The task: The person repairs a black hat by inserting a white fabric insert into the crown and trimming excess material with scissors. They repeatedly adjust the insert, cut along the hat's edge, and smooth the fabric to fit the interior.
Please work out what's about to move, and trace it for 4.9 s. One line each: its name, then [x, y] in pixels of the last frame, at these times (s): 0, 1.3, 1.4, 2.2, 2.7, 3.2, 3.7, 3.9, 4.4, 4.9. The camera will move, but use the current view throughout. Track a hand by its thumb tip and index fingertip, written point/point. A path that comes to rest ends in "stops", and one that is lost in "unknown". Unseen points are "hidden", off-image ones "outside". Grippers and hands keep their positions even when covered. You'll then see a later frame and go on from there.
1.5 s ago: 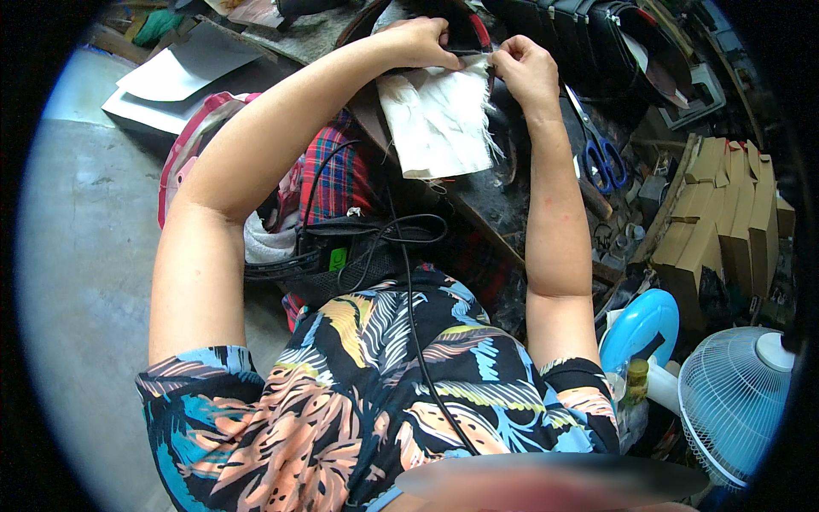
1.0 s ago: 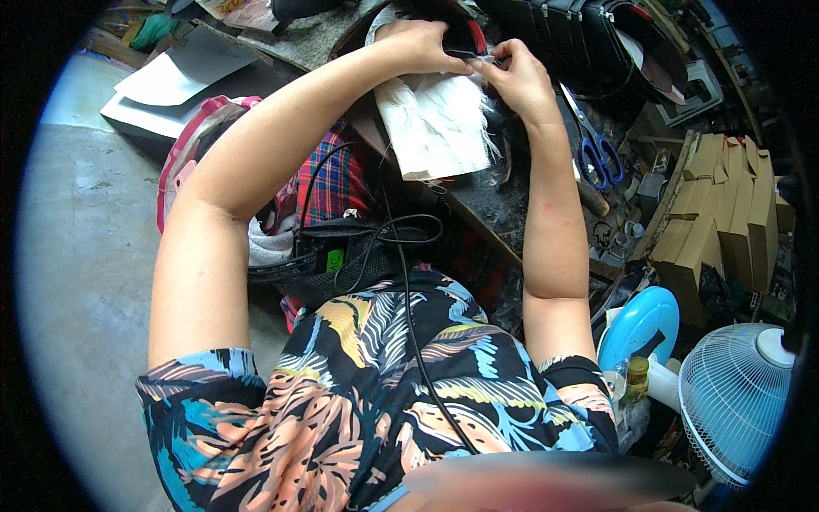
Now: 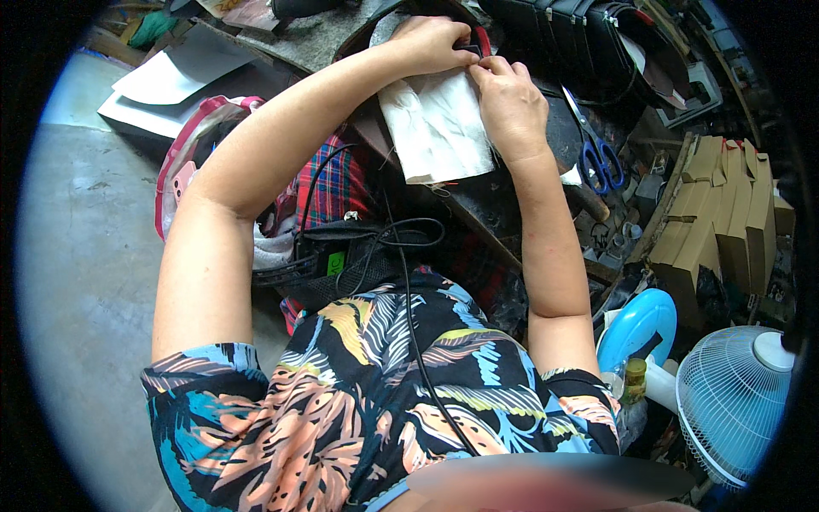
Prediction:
black hat with white fabric lining: [435, 86] [431, 92] [431, 92] [431, 102] [430, 98] [458, 61] [470, 71] stops
blue-handled scissors: [591, 145] [591, 145] [591, 145] [591, 145] [591, 145] [591, 145] [591, 145] [589, 147] [610, 145] [528, 98]
left hand: [469, 51]/[464, 40] [457, 57]/[457, 49] [454, 60]/[454, 55] [441, 78]/[463, 70] [445, 80]/[455, 67] [403, 49]/[417, 30] [440, 38]/[451, 29] outside [454, 50]/[457, 44] [461, 41]/[463, 41]
right hand: [486, 85]/[478, 69] [483, 83]/[467, 66] [483, 83]/[468, 67] [495, 75]/[488, 61] [483, 74]/[483, 61] [501, 17]/[488, 7] [559, 68]/[559, 49] [602, 151]/[615, 145] [612, 160]/[615, 149] [543, 124]/[566, 105]

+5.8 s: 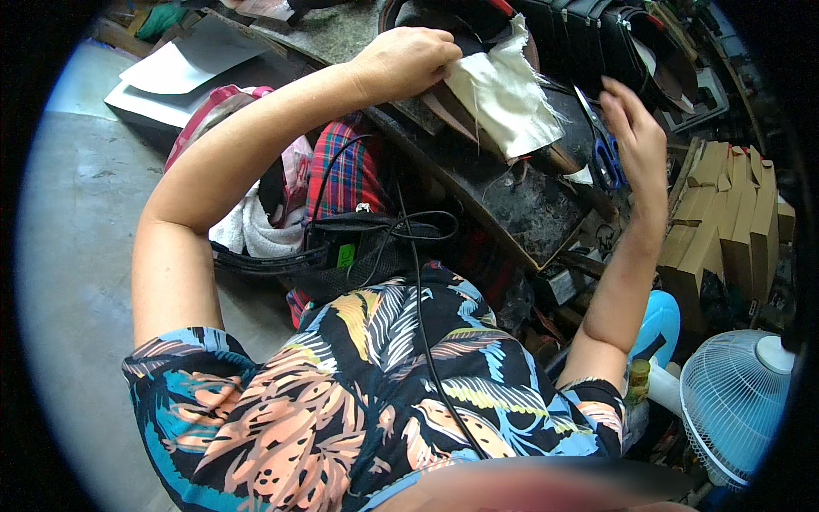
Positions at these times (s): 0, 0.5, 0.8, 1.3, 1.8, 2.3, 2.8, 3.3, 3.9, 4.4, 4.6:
black hat with white fabric lining: [486, 72] [476, 46] [446, 55] [436, 62] [441, 47] [441, 51] [447, 53] [438, 54] [475, 37] [492, 43] [504, 26]
left hand: [447, 70]/[447, 59] [419, 54]/[433, 42] [421, 55]/[425, 43] [395, 81]/[391, 72] [414, 50]/[407, 31] [411, 44]/[410, 38] [436, 63]/[420, 46] [403, 60]/[414, 37] [416, 59]/[420, 56] [441, 83]/[449, 79] [442, 87]/[445, 81]
right hand: [603, 100]/[605, 86] [529, 45]/[517, 8] [437, 31]/outside [446, 55]/[451, 54] [452, 47]/[454, 67] [454, 50]/[453, 54] [447, 53]/[442, 65] [477, 43]/[448, 56] [533, 4]/outside [543, 18]/outside [472, 68]/[454, 51]

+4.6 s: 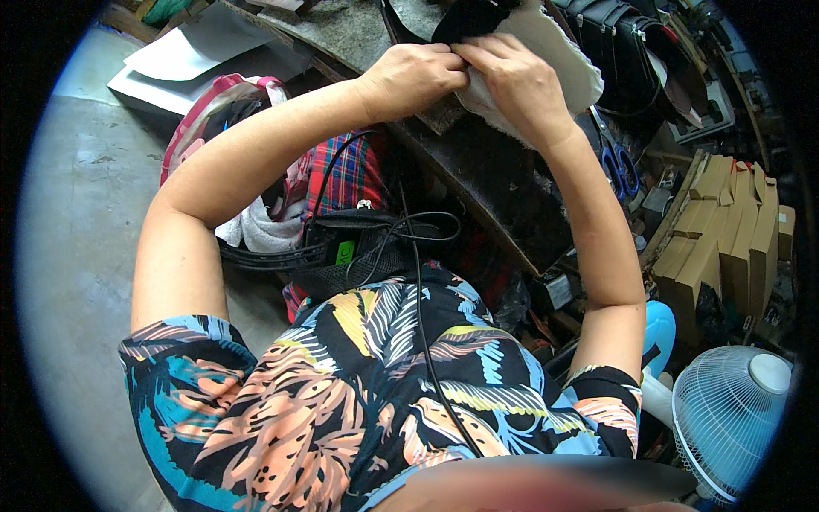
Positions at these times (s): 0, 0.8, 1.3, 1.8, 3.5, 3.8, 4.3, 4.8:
black hat with white fabric lining: [518, 28] [506, 39] [505, 39] [504, 36] [501, 56] [501, 51] [494, 56] [507, 57]
left hand: [451, 87]/[455, 81] [443, 90]/[446, 53] [452, 80]/[445, 62] [451, 61]/[440, 55] [453, 73]/[464, 67] [449, 73]/[451, 69] [442, 78]/[440, 64] [456, 73]/[482, 52]
right hand: [482, 69]/[466, 51] [470, 78]/[473, 65] [486, 76]/[485, 71] [492, 78]/[485, 76] [495, 102]/[495, 96] [496, 94]/[494, 85] [487, 125]/[481, 112] [607, 163]/[625, 158]

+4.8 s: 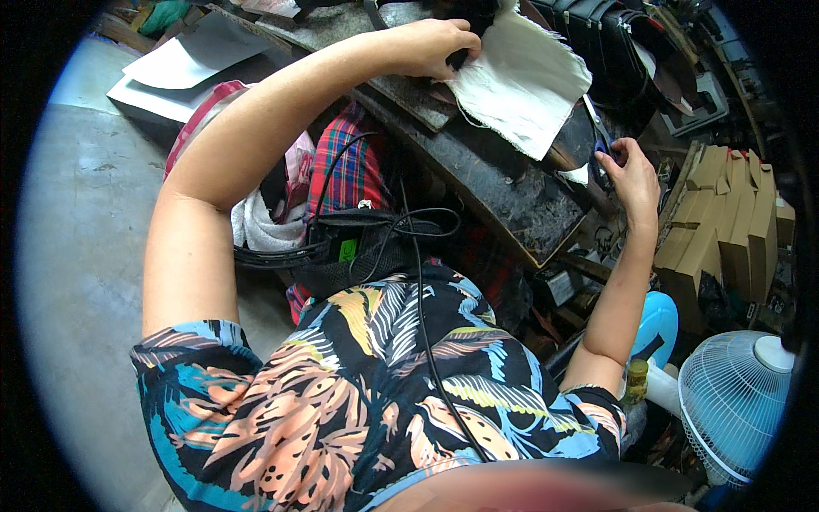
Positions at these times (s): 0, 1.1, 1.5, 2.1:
blue-handled scissors: [603, 147] [546, 108] [532, 103] [615, 151]
left hand: [450, 74]/[475, 52] [467, 45]/[465, 41] [460, 45]/[469, 37] [443, 45]/[462, 45]
right hand: [602, 155]/[619, 150] [557, 133]/[583, 110] [548, 121]/[563, 99] [618, 163]/[630, 156]

